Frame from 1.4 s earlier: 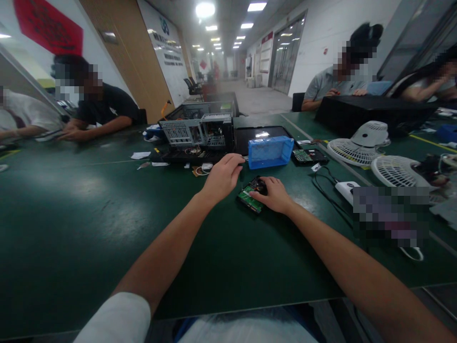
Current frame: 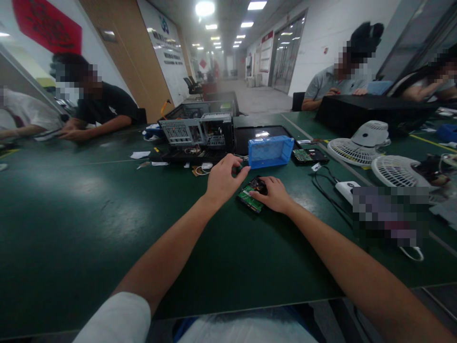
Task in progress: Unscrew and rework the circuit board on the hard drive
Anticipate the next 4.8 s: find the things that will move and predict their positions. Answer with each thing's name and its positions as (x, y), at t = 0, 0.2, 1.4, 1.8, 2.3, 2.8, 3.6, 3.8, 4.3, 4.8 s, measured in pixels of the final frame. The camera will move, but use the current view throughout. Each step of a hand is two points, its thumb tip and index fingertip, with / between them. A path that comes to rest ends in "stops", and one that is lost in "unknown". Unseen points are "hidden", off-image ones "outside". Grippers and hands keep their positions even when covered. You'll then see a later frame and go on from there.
left hand: (246, 168)/(240, 166) (244, 168)/(245, 165) (243, 167)/(245, 162) (245, 170)/(250, 163) (244, 170)/(245, 163) stops

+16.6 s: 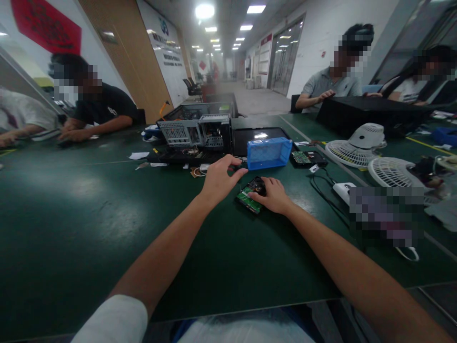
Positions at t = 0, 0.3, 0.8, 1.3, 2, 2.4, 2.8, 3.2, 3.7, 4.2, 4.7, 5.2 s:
dark green-handled screwdriver: (236, 172) (235, 171) (235, 172) (236, 172) (237, 174) (238, 176) (237, 175) (234, 175) (234, 174) (237, 176) (237, 176) (211, 158)
left hand: (245, 170)/(241, 166) (242, 169)/(239, 165) (239, 168)/(240, 165) (240, 168)/(244, 165) (246, 167)/(241, 166) (245, 166)/(246, 165) (239, 164)/(240, 166) (238, 165)/(239, 167) (237, 164)/(236, 165) (242, 163)/(244, 166) (240, 164)/(241, 169) (210, 141)/(217, 150)

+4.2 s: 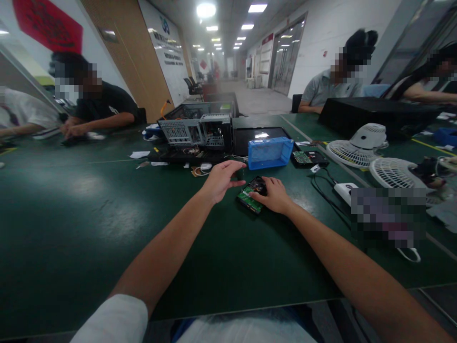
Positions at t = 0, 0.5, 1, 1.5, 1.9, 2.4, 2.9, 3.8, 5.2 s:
dark green-handled screwdriver: (238, 176) (237, 176) (212, 158) hidden hidden hidden (243, 190) (237, 185) hidden
left hand: (243, 163)/(245, 166) (241, 164)/(242, 169) (211, 141)/(218, 150) (210, 189)/(209, 185) (207, 187)/(209, 188) (231, 184)/(232, 185) (245, 190)/(246, 192) (238, 188)/(241, 184) (243, 205)/(242, 178)

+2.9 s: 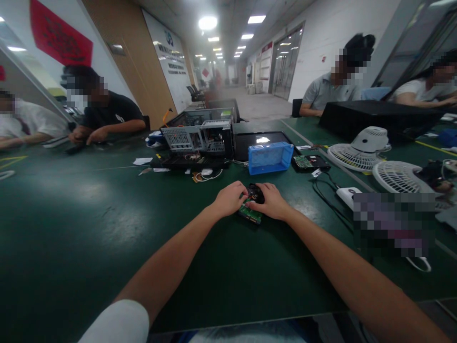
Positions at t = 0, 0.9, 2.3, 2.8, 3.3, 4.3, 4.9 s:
dark green-handled screwdriver: (243, 195) (237, 190) hidden hidden (230, 171) (244, 179) (245, 179)
left hand: (245, 195)/(246, 197) (238, 193)/(241, 189) (243, 210)/(242, 183) (243, 203)/(235, 190) (238, 176)/(237, 168) (250, 185)/(249, 173) (250, 185)/(250, 173)
right hand: (248, 204)/(254, 185) (248, 204)/(255, 183) (257, 193)/(261, 180) (267, 187)/(276, 184) (260, 197)/(267, 185) stops

